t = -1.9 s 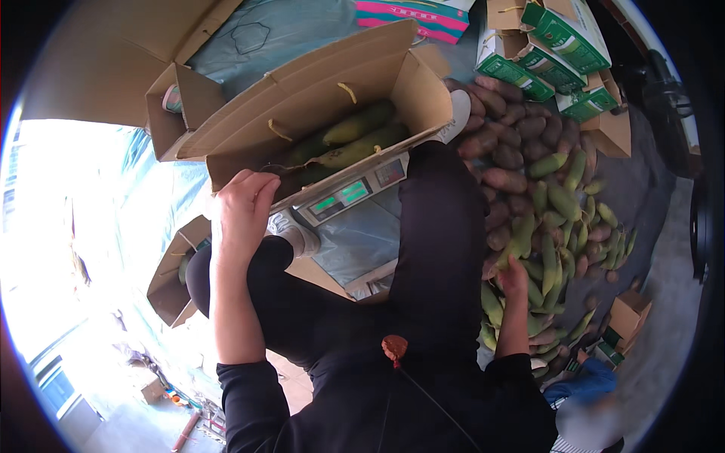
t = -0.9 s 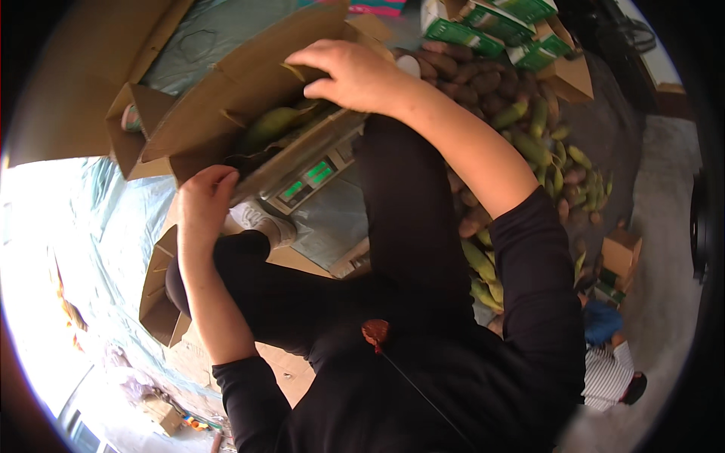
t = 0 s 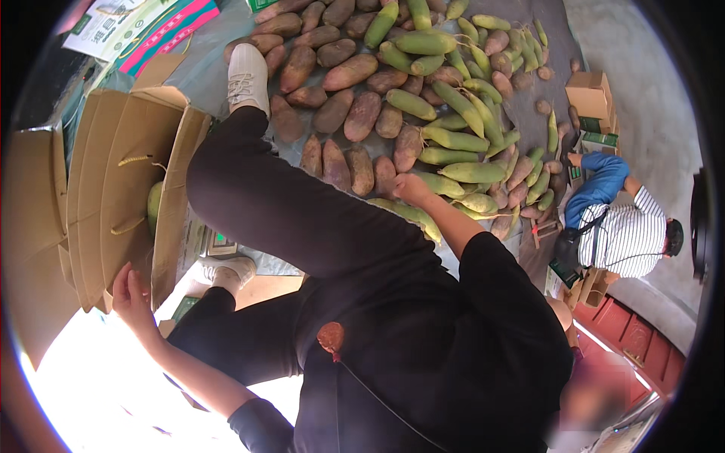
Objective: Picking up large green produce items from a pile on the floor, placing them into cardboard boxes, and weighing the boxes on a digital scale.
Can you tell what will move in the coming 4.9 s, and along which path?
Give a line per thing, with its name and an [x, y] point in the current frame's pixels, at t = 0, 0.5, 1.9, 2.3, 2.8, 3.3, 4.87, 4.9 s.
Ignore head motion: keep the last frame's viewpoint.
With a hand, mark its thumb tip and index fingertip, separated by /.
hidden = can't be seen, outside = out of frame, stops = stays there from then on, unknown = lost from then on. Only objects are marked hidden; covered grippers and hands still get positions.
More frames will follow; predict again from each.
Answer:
long green radish: [436, 185] [437, 186] [326, 63] [117, 165] [161, 231] stops
left hand: [131, 271]/[130, 263] [125, 272]/[123, 263] [157, 276]/[156, 273] [150, 273]/[149, 269] [147, 265]/[145, 258] [146, 262]/[142, 253] [149, 262]/[145, 253] [152, 257]/[147, 248]
right hand: [398, 189]/[396, 183] [418, 186]/[416, 179] [346, 70]/[351, 21] [115, 176]/[99, 127] [317, 102]/[311, 90] [388, 174]/[387, 174] [425, 143]/[427, 146] [431, 141]/[433, 145]

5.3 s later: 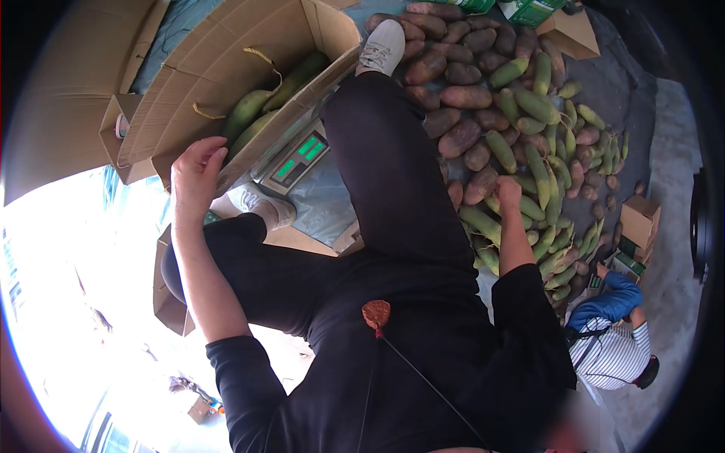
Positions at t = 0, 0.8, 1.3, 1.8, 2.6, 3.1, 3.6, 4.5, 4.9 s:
open cardboard box with yellow rope handles: [168, 294] [168, 294] [168, 294] [168, 294] [168, 294] [168, 294] [168, 294] [184, 276] [226, 297]
long green radish: hidden hidden [524, 166] [492, 151] [511, 150] outside [305, 38] [300, 69] [300, 69]
left hand: [225, 148]/[226, 135] [219, 149]/[221, 137] [215, 145]/[216, 132] [216, 157]/[216, 145] [236, 152]/[236, 140] [238, 148]/[238, 136] [242, 135]/[239, 125] [209, 275]/[212, 270] [256, 308]/[260, 304]
right hand: [507, 180]/[506, 184] [503, 139]/[498, 139] [469, 116]/[465, 110] [438, 127]/[439, 116] [528, 118]/[523, 119] unknown

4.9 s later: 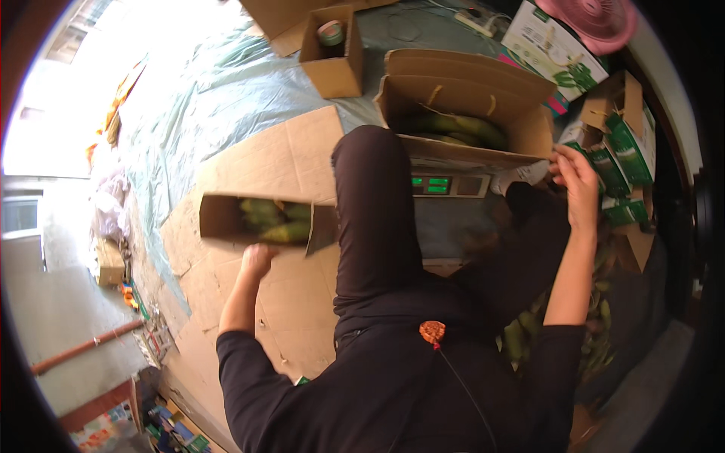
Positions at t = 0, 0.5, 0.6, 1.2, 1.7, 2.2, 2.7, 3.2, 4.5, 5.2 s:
open cardboard box with yellow rope handles: [464, 113] [458, 112] [461, 113] [450, 117] [448, 119] [374, 95] [246, 225] [270, 262] [252, 317] hidden
open cardboard box with yellow rope handles: [266, 222] [267, 343] [267, 348] [316, 329] [316, 329] [316, 329] hidden hidden hidden hidden
left hand: [271, 254]/[276, 254] [291, 376]/[292, 373] [275, 374]/[277, 373] [292, 162]/[290, 170] [376, 111]/[361, 124] [293, 124]/[292, 129] [204, 260]/[201, 262] [239, 289]/[222, 286] [217, 296]/[219, 283] [196, 214]/[193, 201]
right hand: [562, 157]/[557, 147] [545, 130]/[544, 122] [544, 127]/[547, 120] [530, 131]/[537, 129] [527, 120]/[533, 123] [470, 61]/[476, 63] [309, 175]/[308, 173] [305, 180]/[310, 176] [441, 150]/[436, 148] [597, 182]/[606, 177]

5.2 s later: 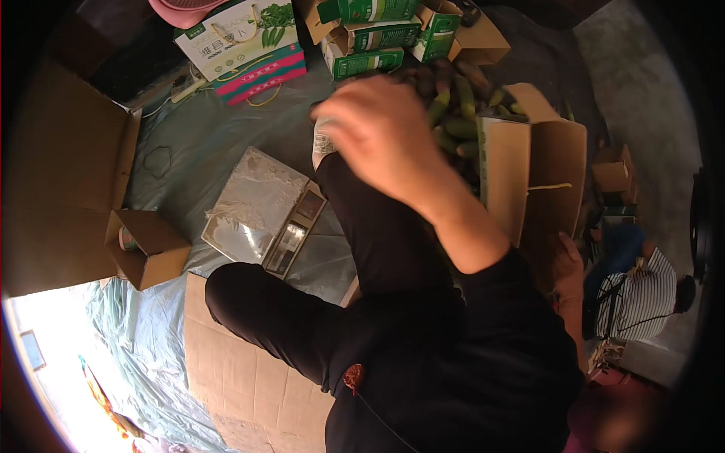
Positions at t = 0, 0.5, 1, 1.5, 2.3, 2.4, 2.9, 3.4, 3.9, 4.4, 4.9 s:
open cardboard box with yellow rope handles: [532, 181] [507, 188] [398, 129] [401, 125] [360, 82] [307, 82] [224, 192] [238, 191] stops
long green radish: hidden hidden hidden hidden hidden hidden hidden [454, 199] [454, 199] [436, 196] [435, 194]
left hand: [216, 427]/[206, 424] [174, 433]/[162, 431] [159, 341]/[151, 329] [215, 241]/[217, 229] [222, 219]/[211, 192] [225, 218]/[208, 190] [223, 242]/[227, 230] [232, 248]/[230, 240] [229, 249]/[225, 244] [231, 248]/[228, 243] [235, 249]/[232, 240]
right hand: [333, 128]/[329, 114] [550, 132]/[569, 105] [453, 163]/[466, 140] [371, 146]/[383, 116] [406, 32]/[394, 13] [348, 27]/[330, 15] [215, 136]/[202, 138] [438, 138]/[435, 133] [420, 230]/[416, 222] [452, 208]/[456, 184] [411, 205]/[407, 199]

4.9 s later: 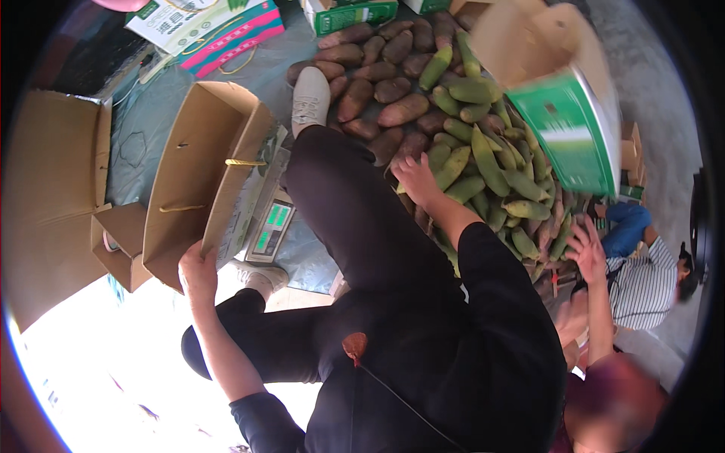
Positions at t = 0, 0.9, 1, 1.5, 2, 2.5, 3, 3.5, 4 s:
open cardboard box with yellow rope handles: [210, 181] [212, 187] [211, 191] [205, 199] [210, 196] [211, 194] [208, 193] stops
green and white printed box: [549, 96] [549, 96] [549, 96] [549, 96] [549, 96] [425, 64] [428, 72] [395, 86] outside
long green radish: [431, 162] [396, 103] [371, 81] [187, 198] hidden hidden hidden hidden [242, 198]
left hand: [212, 250]/[208, 239] [217, 258]/[216, 243] [216, 261]/[214, 246] [214, 260]/[213, 243] [214, 266]/[212, 250] [214, 267]/[211, 251] [215, 265]/[213, 250] [218, 263]/[216, 247] [219, 264]/[221, 247]
right hand: [403, 175]/[399, 168] [393, 123]/[396, 91] [368, 94]/[372, 55] [192, 190]/[181, 188] [284, 43]/[283, 20] [490, 63]/[507, 59] [450, 140]/[457, 116] [419, 24]/[423, 18] unknown

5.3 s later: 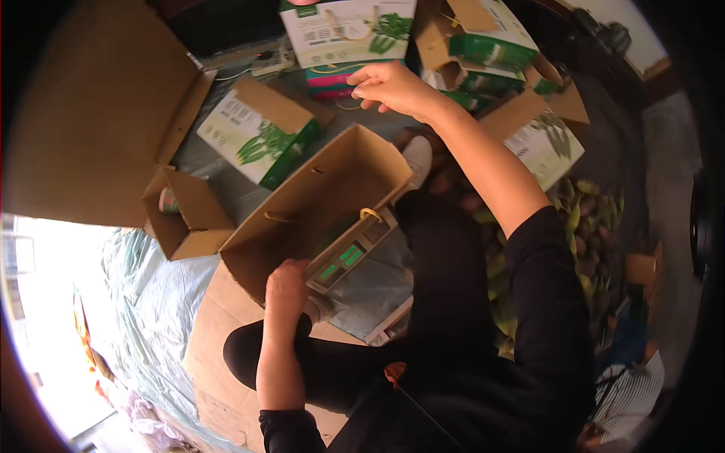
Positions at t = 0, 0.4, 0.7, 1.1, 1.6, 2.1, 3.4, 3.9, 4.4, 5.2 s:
green and white printed box: [538, 142] [538, 142] [538, 142] [538, 148] [529, 145] [556, 157] [508, 191] [541, 172] [436, 29] [210, 122]
right hand: [353, 91]/[349, 84] [474, 197]/[470, 192] [504, 216]/[503, 212] [479, 139]/[479, 135] [462, 136]/[461, 133] [552, 165]/[554, 161] [535, 220]/[545, 215] [581, 216]/[582, 210] [616, 61]/[606, 38] [259, 73]/[260, 79]

